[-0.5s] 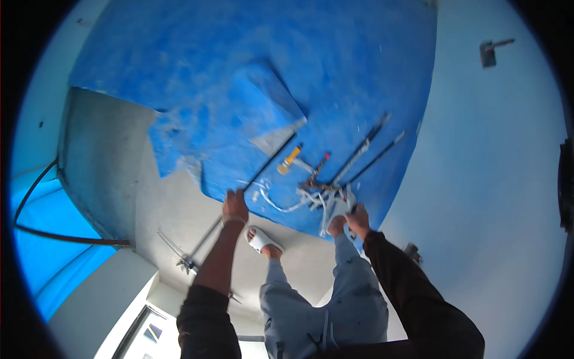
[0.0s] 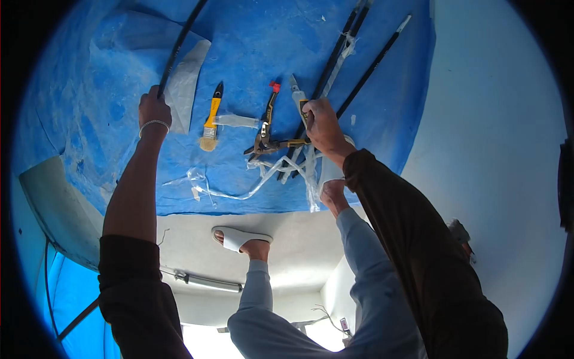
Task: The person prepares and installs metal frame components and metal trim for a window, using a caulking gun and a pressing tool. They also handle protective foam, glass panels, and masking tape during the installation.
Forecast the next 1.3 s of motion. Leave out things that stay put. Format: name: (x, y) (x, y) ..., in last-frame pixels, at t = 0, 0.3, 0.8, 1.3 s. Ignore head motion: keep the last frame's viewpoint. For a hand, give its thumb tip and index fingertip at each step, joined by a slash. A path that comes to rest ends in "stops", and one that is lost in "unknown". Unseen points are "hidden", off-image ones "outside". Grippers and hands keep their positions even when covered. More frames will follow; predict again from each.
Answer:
black metal trim strip: (179, 42) (189, 49) (175, 110) (175, 110)
yellow-handled brush: (213, 115) (213, 115) (224, 118) (264, 313)
left hand: (160, 95)/(159, 87) (164, 91)/(157, 81) (263, 340)/(250, 333) (245, 346)/(237, 338)
right hand: (311, 115)/(307, 109) (306, 117)/(304, 110) (231, 112)/(213, 107) (292, 318)/(306, 312)

